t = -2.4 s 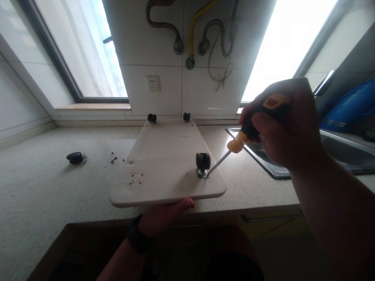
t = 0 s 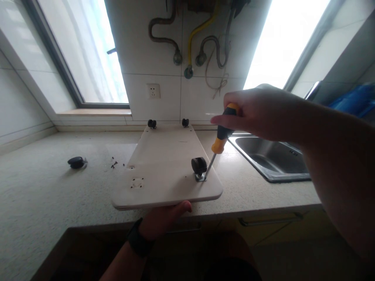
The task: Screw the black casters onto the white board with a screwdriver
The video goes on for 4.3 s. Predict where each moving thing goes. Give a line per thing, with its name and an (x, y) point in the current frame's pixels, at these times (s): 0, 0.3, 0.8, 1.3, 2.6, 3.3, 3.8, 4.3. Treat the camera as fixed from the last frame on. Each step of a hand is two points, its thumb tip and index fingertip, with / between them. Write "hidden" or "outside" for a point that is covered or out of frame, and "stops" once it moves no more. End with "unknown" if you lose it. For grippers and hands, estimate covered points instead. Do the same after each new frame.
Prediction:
left hand: (188, 201)/(188, 213) (188, 201)/(188, 213) (187, 201)/(187, 213) (210, 249)/(209, 245) (201, 178)/(211, 159) (200, 179)/(212, 162) (201, 178)/(213, 159) (195, 199)/(193, 152)
right hand: (213, 121)/(228, 118) (219, 122)/(210, 117) (217, 125)/(209, 120) (226, 126)/(217, 120) (216, 128)/(222, 121) (210, 130)/(222, 122) (213, 129)/(215, 117) (225, 135)/(215, 118)

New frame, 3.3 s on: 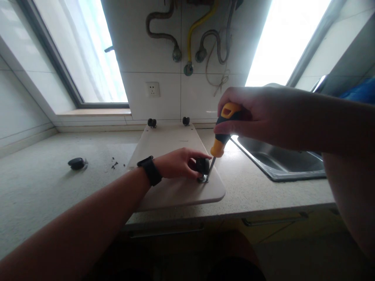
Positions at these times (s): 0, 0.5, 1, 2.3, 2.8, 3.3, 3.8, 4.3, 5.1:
yellow and black screwdriver: (219, 144) (220, 143) (222, 144) (216, 142) (221, 145) (221, 146) (223, 141) (220, 142) (237, 120)
left hand: (202, 180)/(214, 162) (202, 179)/(215, 159) (197, 202)/(194, 152) (153, 197)/(167, 185) stops
right hand: (212, 129)/(224, 120) (215, 128)/(217, 115) (228, 135)/(217, 116) (211, 128)/(208, 120) (208, 127)/(233, 124) (222, 134)/(215, 122) (210, 118)/(235, 123) (223, 131)/(217, 117) (251, 93)/(257, 87)

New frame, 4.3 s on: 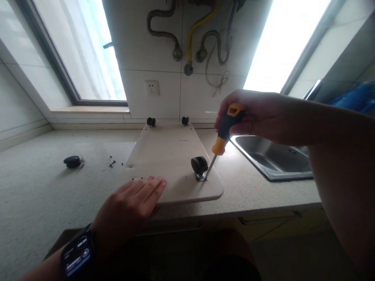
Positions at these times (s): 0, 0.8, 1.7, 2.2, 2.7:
yellow and black screwdriver: (221, 142) (239, 120) (215, 155) (210, 162) (213, 163)
left hand: (152, 196)/(165, 183) (153, 195)/(165, 183) (137, 196)/(147, 182) (138, 197)/(148, 183) (137, 191)/(143, 178)
right hand: (224, 131)/(218, 117) (253, 94)/(259, 89) unknown

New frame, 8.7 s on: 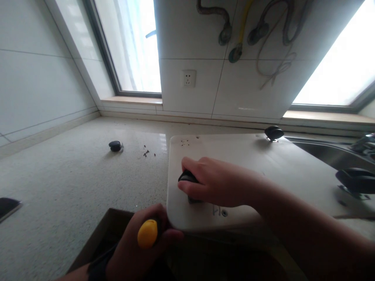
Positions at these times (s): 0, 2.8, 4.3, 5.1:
yellow and black screwdriver: (149, 233) (323, 197) (312, 202) (320, 169)
small black screw: hidden (147, 152) (199, 161) (202, 159)
left hand: (180, 230)/(165, 235) (144, 155)/(146, 152) (201, 162)/(204, 160) (201, 160)/(207, 153)
right hand: (178, 186)/(191, 182) (325, 151)/(292, 178) (317, 158)/(307, 168) (279, 174)/(288, 165)

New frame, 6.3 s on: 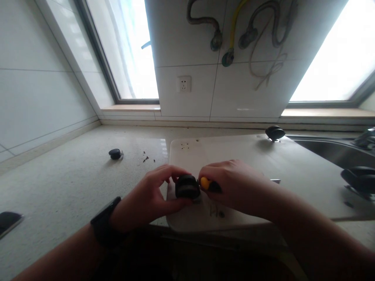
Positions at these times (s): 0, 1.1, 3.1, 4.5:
yellow and black screwdriver: (220, 185) (217, 185) (259, 126) (221, 137)
left hand: (189, 203)/(189, 179) (188, 201)/(188, 176) (190, 207)/(188, 174) (185, 197)/(185, 172)
right hand: (210, 189)/(211, 190) (204, 192)/(207, 190) (271, 89)/(267, 74) (218, 110)/(229, 103)

